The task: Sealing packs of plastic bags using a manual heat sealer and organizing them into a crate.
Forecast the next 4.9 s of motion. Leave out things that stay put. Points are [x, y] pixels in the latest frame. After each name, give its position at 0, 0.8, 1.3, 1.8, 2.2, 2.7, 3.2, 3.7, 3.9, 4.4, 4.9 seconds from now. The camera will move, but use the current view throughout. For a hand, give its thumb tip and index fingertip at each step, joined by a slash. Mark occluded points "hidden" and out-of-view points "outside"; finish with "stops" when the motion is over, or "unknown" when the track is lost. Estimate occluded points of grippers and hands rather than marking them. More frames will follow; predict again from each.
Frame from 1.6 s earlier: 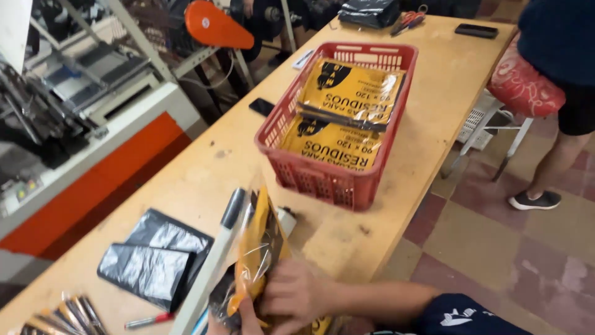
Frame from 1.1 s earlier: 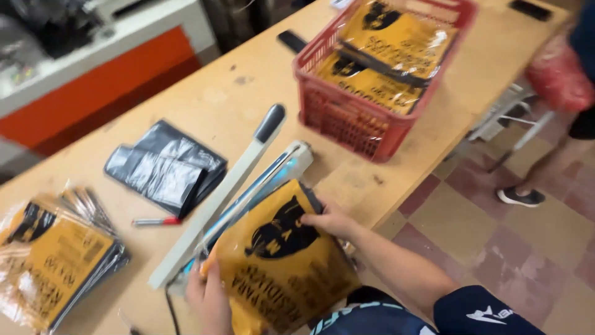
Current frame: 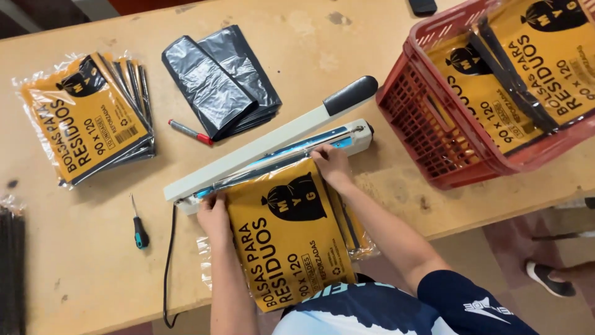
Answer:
yellow pack of garbage bags: [286, 233] [287, 232] [283, 229] [287, 232] [283, 236] [285, 234] [290, 240] [224, 311] [124, 331] outside [81, 119]
left hand: [225, 193]/[221, 191] [220, 187]/[213, 191] [217, 191]/[210, 193] [236, 199]/[223, 201] [243, 211]/[232, 210] [251, 229]/[236, 237] [250, 244]/[248, 246] outside/[190, 329] outside outside [56, 135]/[38, 134]
right hand: [311, 153]/[310, 153] [306, 150]/[308, 153] [266, 136]/[287, 137] [264, 146]/[283, 146] [263, 146]/[285, 146] [265, 144]/[287, 150] [261, 145]/[268, 136] [203, 295]/[232, 252] [111, 285]/[156, 231] [9, 139]/[21, 125] [90, 99]/[99, 85]

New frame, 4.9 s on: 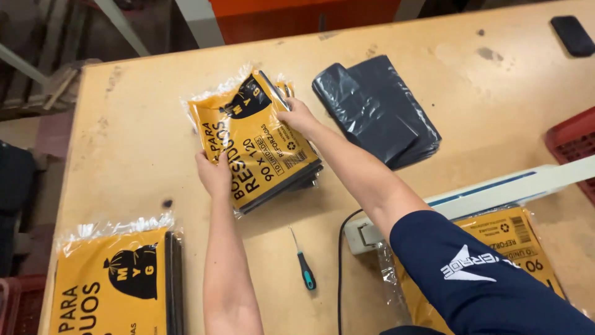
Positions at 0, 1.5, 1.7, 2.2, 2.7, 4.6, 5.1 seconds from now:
yellow pack of garbage bags: [253, 140] [261, 130] [257, 128] [159, 142] [115, 154] hidden [183, 173]
stack of yellow bag packs: [265, 154] [264, 142] [262, 138] [169, 154] [132, 164] hidden [199, 170]
left hand: [226, 153]/[208, 151] [249, 139]/[222, 144] [246, 143]/[235, 151] [136, 162]/[122, 155] [109, 173]/[71, 166] outside outside
right hand: [271, 121]/[275, 106] [278, 144]/[300, 137] [281, 145]/[293, 144] [184, 163]/[200, 160] [154, 178]/[174, 171] outside outside

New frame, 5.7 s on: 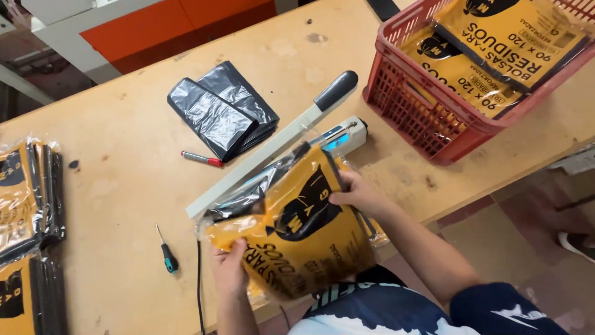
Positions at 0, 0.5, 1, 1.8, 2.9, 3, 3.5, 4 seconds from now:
yellow pack of garbage bags: [297, 228] [305, 239] [303, 233] [303, 229] stops
left hand: [244, 236]/[237, 226] [240, 201]/[246, 205] [232, 200]/[232, 200] [236, 208]/[233, 200] [255, 215]/[244, 218] [265, 219]/[254, 221] [270, 225]/[254, 232] [272, 225]/[253, 233]
right hand: [320, 206]/[313, 183] [316, 163]/[316, 164] [313, 155]/[311, 156] [311, 150]/[311, 151] [266, 154]/[285, 151] stops

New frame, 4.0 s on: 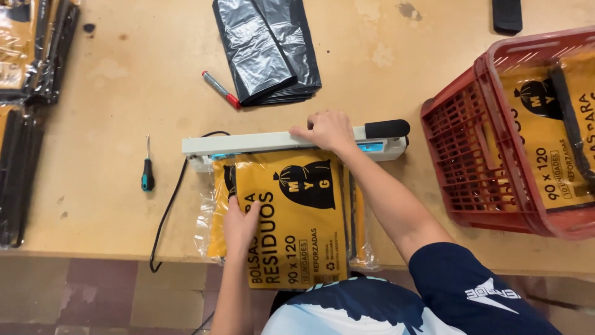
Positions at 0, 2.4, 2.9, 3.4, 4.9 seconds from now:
yellow pack of garbage bags: [293, 219] hidden hidden [72, 214] [72, 214]
yellow pack of garbage bags: [578, 116] outside outside [370, 128] [278, 230]
right hand: [289, 131]/[313, 135] [559, 108]/[571, 103] outside [374, 215]/[372, 201] [326, 174]/[327, 174]

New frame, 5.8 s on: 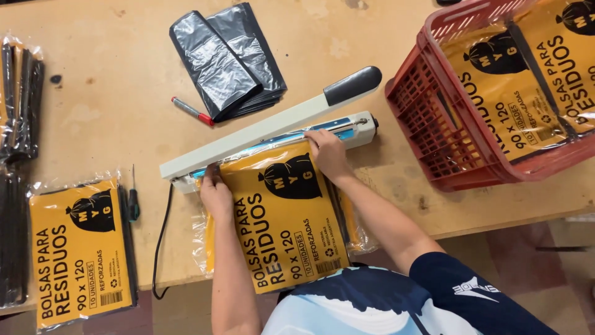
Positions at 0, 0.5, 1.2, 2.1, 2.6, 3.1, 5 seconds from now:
yellow pack of garbage bags: [282, 216] [283, 214] [287, 220] [283, 218] [284, 215] [186, 259] hidden
yellow pack of garbage bags: [509, 93] [509, 93] [509, 93] [509, 93] [509, 93] hidden [472, 97]
left hand: [214, 178]/[215, 163] [216, 180]/[203, 171] [236, 180]/[224, 183] [242, 201]/[233, 211] [240, 218]/[238, 214] [123, 301]/[108, 290] unknown
right hand: [307, 137]/[302, 135] [249, 115]/[261, 112] [261, 127]/[277, 125] [262, 128]/[280, 129] [253, 106]/[262, 109] [181, 226]/[189, 217] [494, 71]/[507, 72]

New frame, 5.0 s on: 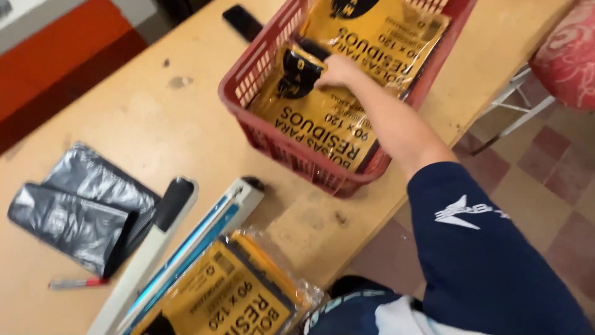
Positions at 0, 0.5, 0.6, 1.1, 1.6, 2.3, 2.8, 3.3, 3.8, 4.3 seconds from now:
yellow pack of garbage bags: [316, 112] [299, 152] [292, 167] outside outside outside [226, 332] outside outside outside
white manual heat sealer: [172, 261] [172, 261] [172, 261] [172, 261] [172, 261] [172, 261] [162, 276] [161, 280] stops

